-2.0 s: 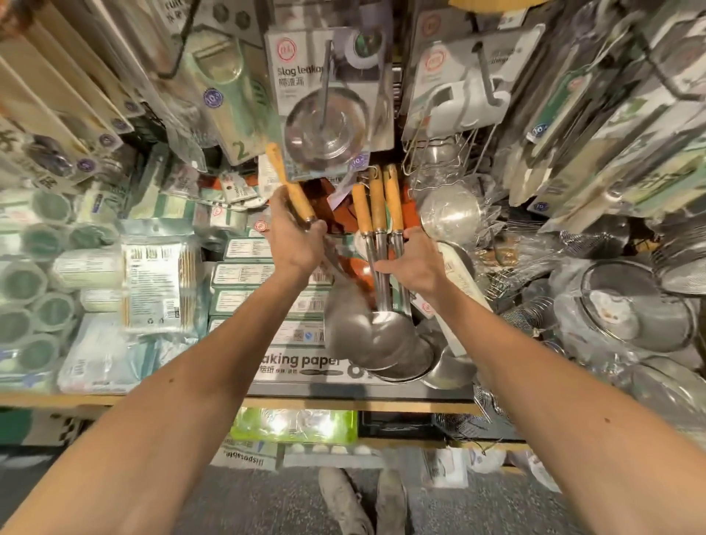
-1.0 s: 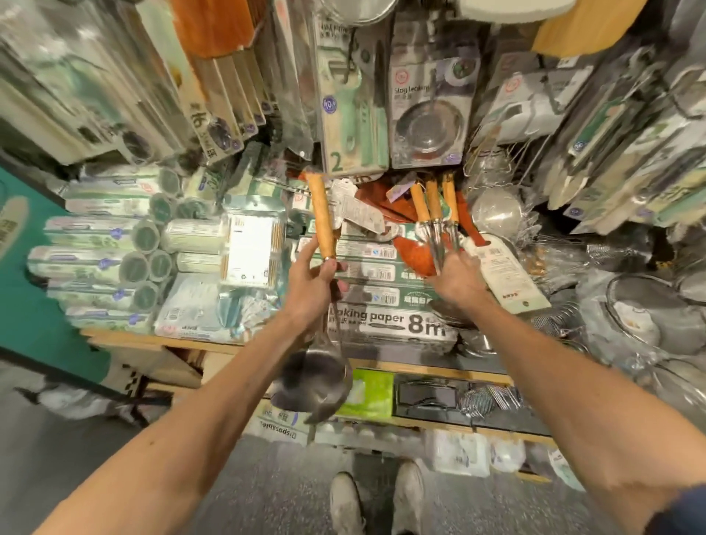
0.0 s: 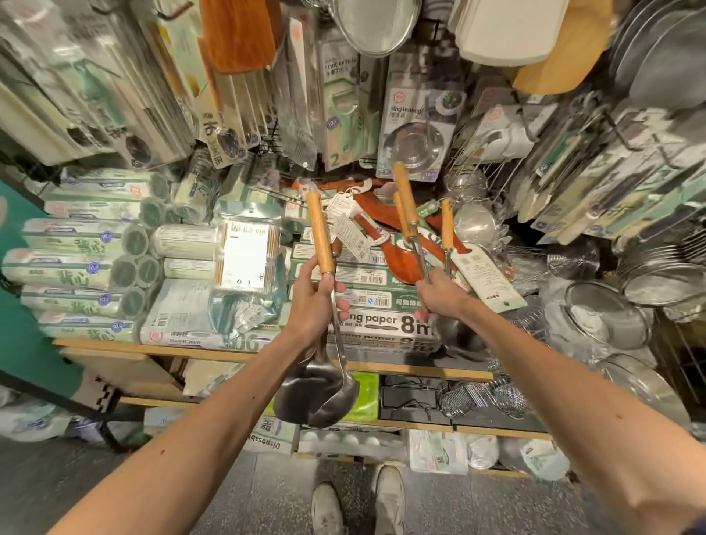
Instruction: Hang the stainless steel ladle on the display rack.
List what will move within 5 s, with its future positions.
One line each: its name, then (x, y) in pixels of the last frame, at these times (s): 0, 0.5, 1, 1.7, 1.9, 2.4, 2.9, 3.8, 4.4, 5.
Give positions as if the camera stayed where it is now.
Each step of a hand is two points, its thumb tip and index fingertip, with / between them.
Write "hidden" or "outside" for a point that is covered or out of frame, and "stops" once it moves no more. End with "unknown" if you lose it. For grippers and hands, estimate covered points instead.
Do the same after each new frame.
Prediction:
steel spatula with dark wooden handle: (320, 331) (311, 328) (404, 310) (539, 289) (532, 288) (540, 245) outside outside outside outside
steel ladle with wooden handle and white tag: (333, 314) (318, 315) (424, 318) (595, 317) (592, 309) outside outside outside outside outside
steel ladle with light wooden handle: (426, 265) (382, 272) (547, 268) outside (699, 252) outside outside outside outside outside
steel ladle with wooden handle and purple tag: (419, 265) (447, 270) (519, 284) (640, 266) (666, 262) outside outside outside outside outside
steel soup ladle with wooden handle and green tag: (450, 276) (439, 301) (456, 425) (456, 425) (456, 425) (456, 425) hidden hidden hidden hidden
left hand: (327, 275)/(327, 258) (310, 267)/(318, 251) (435, 266)/(440, 243) (635, 304)/(618, 241) (602, 275)/(604, 236) (604, 195)/(625, 214) outside outside outside outside
right hand: (418, 288)/(417, 289) (374, 297)/(375, 307) (442, 293)/(433, 322) (627, 262)/(606, 292) (621, 258)/(598, 280) outside/(703, 263) outside outside outside outside

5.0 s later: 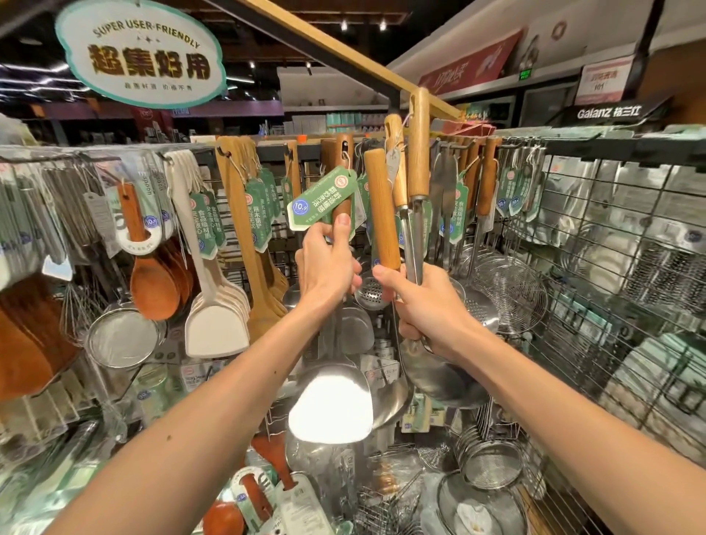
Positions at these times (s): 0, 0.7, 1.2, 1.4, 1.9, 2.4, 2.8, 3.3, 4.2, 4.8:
steel spatula with dark wooden handle: (334, 303) (342, 267) (342, 268) (343, 269) (343, 270) (343, 270) (343, 270) (343, 270) (343, 270) hidden
steel ladle with wooden handle and white tag: (394, 303) (390, 301) (347, 328) (316, 347) (244, 398) (262, 331) (283, 294) (288, 294) (299, 251) (284, 252)
steel ladle with light wooden handle: (418, 254) (419, 258) (388, 279) (360, 307) (374, 317) (380, 272) (380, 255) (375, 250) (368, 263) (348, 281)
steel ladle with wooden handle and purple tag: (408, 254) (409, 258) (375, 282) (347, 308) (361, 317) (367, 272) (368, 255) (364, 250) (359, 265) (334, 281)
left hand: (341, 210)/(340, 231) (342, 214)/(340, 241) (351, 241)/(347, 270) (317, 276)/(323, 291) (241, 293)/(250, 282) (266, 224)/(285, 233) (273, 176)/(294, 191) (277, 177)/(300, 193) (297, 227)/(290, 215) (328, 200)/(310, 208)
right hand: (375, 267)/(383, 290) (383, 274)/(381, 298) (356, 305)/(339, 326) (335, 331)/(315, 335) (348, 334)/(331, 349) (352, 288)/(336, 295) (359, 273)/(342, 281) (356, 270)/(339, 278) (355, 287)/(338, 294) (345, 272)/(312, 311)

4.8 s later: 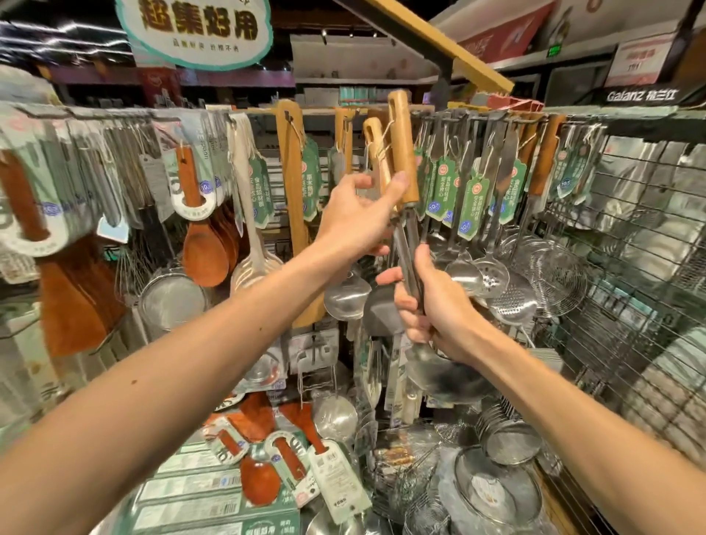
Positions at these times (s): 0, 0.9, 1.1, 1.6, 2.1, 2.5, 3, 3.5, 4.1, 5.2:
steel ladle with light wooden handle: (415, 254) (362, 309) (385, 288) (404, 262) (386, 257) (366, 253) (359, 233) (355, 234) (355, 234) hidden
steel ladle with wooden handle and purple tag: (402, 254) (358, 301) (327, 293) (259, 267) (286, 276) (295, 282) (296, 293) (345, 280) (354, 277) (349, 237)
left hand: (405, 170)/(376, 179) (361, 214)/(363, 215) (313, 214)/(308, 207) (273, 171)/(275, 173) (299, 154)/(298, 174) (306, 162)/(312, 177) (300, 181)/(312, 195) (343, 180)/(362, 200) (361, 151)/(363, 179) (351, 214)/(342, 236)
right hand: (415, 244)/(376, 283) (366, 278)/(348, 297) (396, 262)/(381, 274) (400, 188)/(380, 231) (382, 182)/(364, 217) (365, 181)/(351, 203) (359, 197)/(353, 226) (347, 254)/(347, 236) (356, 216)/(351, 233) (345, 262)/(357, 264)

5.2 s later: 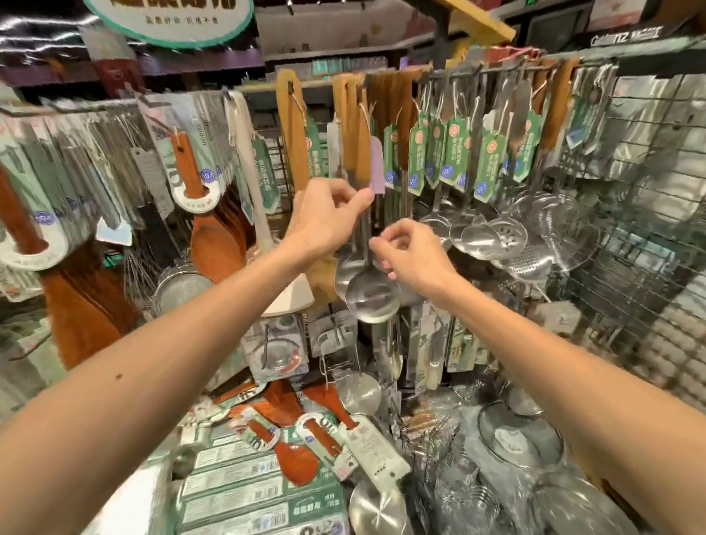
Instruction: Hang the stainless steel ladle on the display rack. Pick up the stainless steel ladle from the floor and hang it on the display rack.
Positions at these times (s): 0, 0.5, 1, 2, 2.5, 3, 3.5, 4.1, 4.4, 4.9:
steel ladle with wooden handle and purple tag: (365, 215) hidden hidden hidden hidden hidden (359, 277) stops
steel soup ladle with wooden handle and green tag: hidden outside outside outside outside outside outside outside (396, 459) (375, 453)
wooden turner with card label: (309, 428) (309, 428) (309, 428) (309, 428) (309, 428) (309, 428) (309, 428) (309, 428) (309, 428) (309, 443)
slanted wooden spatula with card label: (351, 426) (351, 426) (351, 426) (351, 426) (351, 426) (351, 426) (351, 426) (351, 426) (351, 426) (347, 455)
left hand: (369, 189)/(362, 213) outside outside outside outside outside outside (281, 486)/(272, 498) (304, 447)/(269, 460) (320, 448)/(278, 449)
right hand: (368, 240)/(379, 241) outside outside outside outside outside outside (330, 461)/(334, 495) (332, 435)/(358, 445) (339, 458)/(353, 445)

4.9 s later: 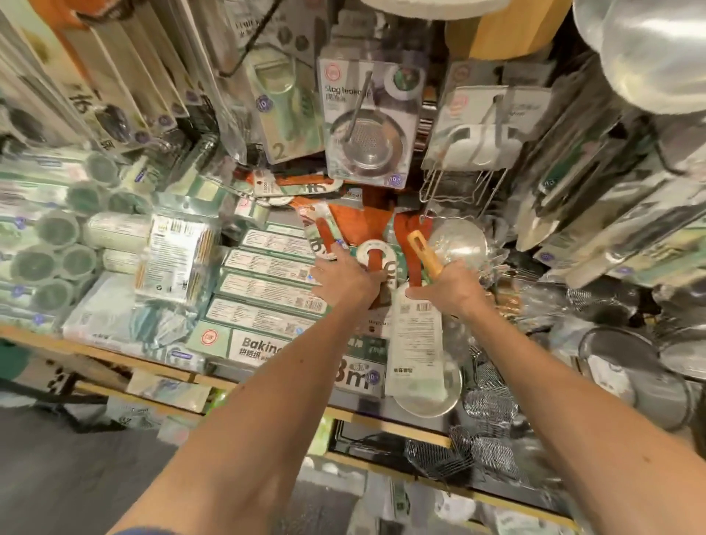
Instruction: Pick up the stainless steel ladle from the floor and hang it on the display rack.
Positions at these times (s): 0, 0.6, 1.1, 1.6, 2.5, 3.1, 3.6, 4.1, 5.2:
steel soup ladle with wooden handle and green tag: (458, 309) (436, 398) (406, 438) outside hidden hidden hidden hidden hidden
wooden turner with card label: (373, 259) (337, 290) (299, 308) (236, 304) hidden hidden hidden outside outside
wooden rice spoon with card label: (336, 252) (321, 313) (285, 334) (233, 332) hidden hidden hidden hidden hidden
slanted wooden spatula with card label: (415, 292) (396, 336) (366, 357) (342, 392) hidden hidden hidden hidden hidden
left hand: (386, 272)/(333, 249) (336, 327)/(305, 308) (297, 354)/(269, 323) (220, 380)/(199, 310) unknown
right hand: (406, 293)/(431, 287) (383, 340)/(400, 325) (350, 385)/(362, 351) (301, 429)/(300, 390) unknown

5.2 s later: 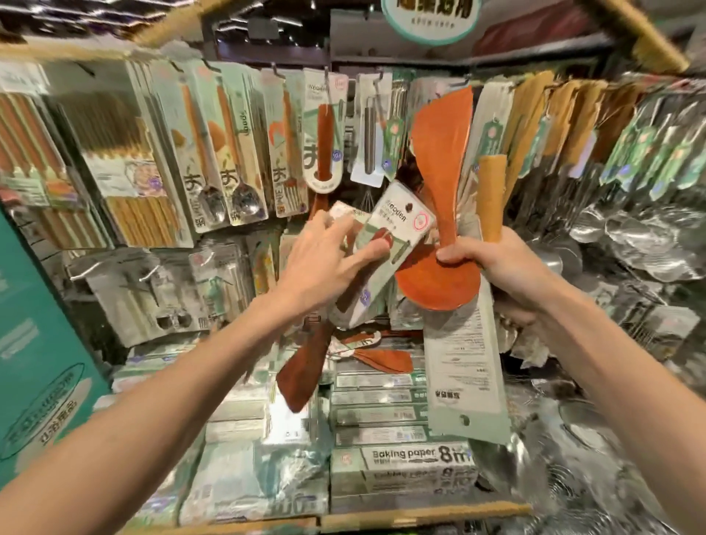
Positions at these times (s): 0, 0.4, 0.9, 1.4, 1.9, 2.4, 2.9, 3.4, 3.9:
steel soup ladle with wooden handle and green tag: (493, 320) (477, 314) (450, 291) (446, 263) (452, 261) (462, 295) (494, 346) (567, 298) (591, 249)
wooden turner with card label: (344, 303) (336, 318) (321, 270) (327, 211) (322, 195) (323, 185) stops
wooden rice spoon with card label: (406, 256) (396, 233) (386, 206) (388, 182) (396, 190) (399, 213) (395, 256) (451, 228) (461, 165)
slanted wooden spatula with card label: (449, 254) (444, 246) (431, 223) (430, 203) (436, 206) (442, 231) (465, 277) (535, 237) (557, 200)
left hand: (390, 240)/(360, 241) (344, 219)/(343, 213) (322, 141)/(310, 113) (325, 93)/(326, 82) (325, 119)/(327, 95) (342, 157)/(331, 128) (399, 209)/(397, 217) (466, 169)/(461, 171) (470, 108)/(458, 114)
right hand: (432, 256)/(426, 241) (430, 248)/(425, 237) (415, 226)/(417, 216) (413, 205)/(418, 189) (420, 210)/(422, 195) (427, 235)/(431, 217) (455, 268)/(439, 273) (525, 226)/(509, 232) (553, 184)/(529, 199)

